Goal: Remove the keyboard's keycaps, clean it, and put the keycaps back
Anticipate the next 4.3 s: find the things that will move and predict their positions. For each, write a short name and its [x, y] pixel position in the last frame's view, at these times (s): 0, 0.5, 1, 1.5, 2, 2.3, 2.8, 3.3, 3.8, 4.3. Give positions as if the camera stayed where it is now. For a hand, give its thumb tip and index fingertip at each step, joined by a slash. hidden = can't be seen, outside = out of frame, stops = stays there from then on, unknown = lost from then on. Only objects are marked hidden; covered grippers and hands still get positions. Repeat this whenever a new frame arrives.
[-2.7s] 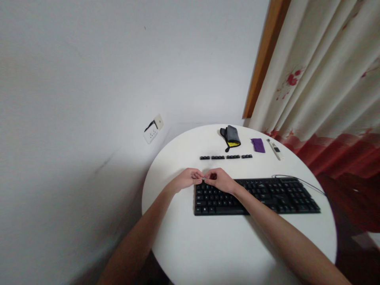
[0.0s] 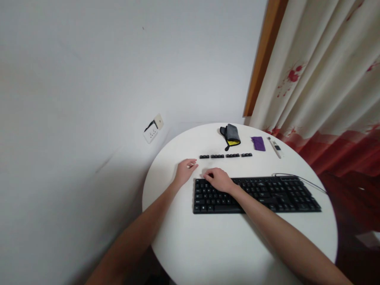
black keycap: [201, 157] [201, 157] [206, 165] [206, 168] [210, 175] [211, 178] stops
black keycap: [204, 157] [204, 157] [211, 165] [216, 162] [217, 173] [216, 174] [215, 179] stops
left hand: [199, 164]/[197, 161] [204, 159]/[205, 157] [211, 168]/[211, 166] [209, 167]/[209, 166] [213, 178]/[212, 178] [213, 181]/[213, 179] [214, 182]/[213, 180] [213, 180]/[213, 179] [212, 180]/[212, 180] [214, 181]/[216, 180]
right hand: [205, 176]/[206, 180] [205, 173]/[206, 179] [208, 167]/[210, 167] [215, 162]/[214, 160] [217, 173]/[216, 175] [216, 175]/[215, 176] [215, 180]/[215, 181] stops

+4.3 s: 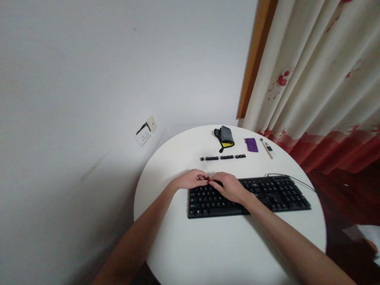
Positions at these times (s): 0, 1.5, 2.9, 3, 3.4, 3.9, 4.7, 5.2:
black keycap: [202, 159] [209, 175] [208, 182] [208, 181] [207, 181] hidden hidden hidden
black keycap: [207, 158] [213, 176] [212, 181] [212, 180] [211, 180] [210, 180] hidden hidden
black keycap: [210, 158] [210, 158] [210, 158] [210, 158] [210, 158] [210, 158] [209, 159] [215, 174]
black keycap: [214, 158] [214, 158] [214, 158] [214, 158] [214, 158] [214, 158] [212, 160] [219, 174]
left hand: [209, 184]/[210, 183] [214, 180]/[215, 176] [208, 184]/[211, 182] [209, 184]/[211, 182] [210, 183]/[210, 179] [209, 183]/[208, 179] [212, 163]/[213, 161] [218, 178]/[219, 177]
right hand: [211, 182]/[210, 184] [213, 178]/[214, 178] [214, 182]/[211, 182] [214, 182]/[211, 182] [213, 179]/[213, 181] [212, 181]/[213, 180] [228, 167]/[225, 168] [220, 177]/[219, 176]

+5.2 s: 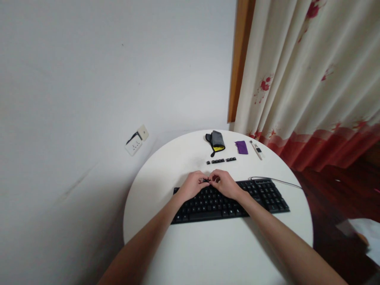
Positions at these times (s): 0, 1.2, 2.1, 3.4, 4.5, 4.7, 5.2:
black keycap: [208, 162] [208, 162] [208, 162] [216, 174] [219, 184] stops
black keycap: [213, 162] [213, 162] [213, 162] [220, 173] [222, 184] stops
left hand: [209, 184]/[211, 182] [211, 188]/[212, 188] [210, 186]/[209, 180] [219, 176]/[220, 173] [219, 186]/[223, 185] [219, 186]/[223, 182] [217, 188]/[221, 188]
right hand: [211, 183]/[210, 182] [214, 186]/[215, 188] [212, 186]/[212, 186] [221, 176]/[221, 174] [224, 185]/[222, 184] stops

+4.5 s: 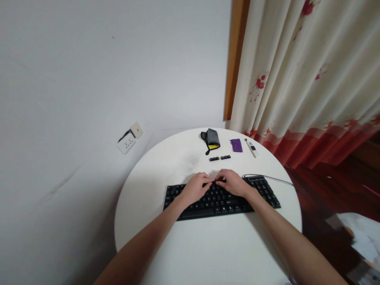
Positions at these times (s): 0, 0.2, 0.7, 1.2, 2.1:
left hand: [212, 183]/[217, 183] [212, 183]/[217, 180] [211, 186]/[215, 185] [211, 186]/[214, 188] [209, 167]/[211, 166]

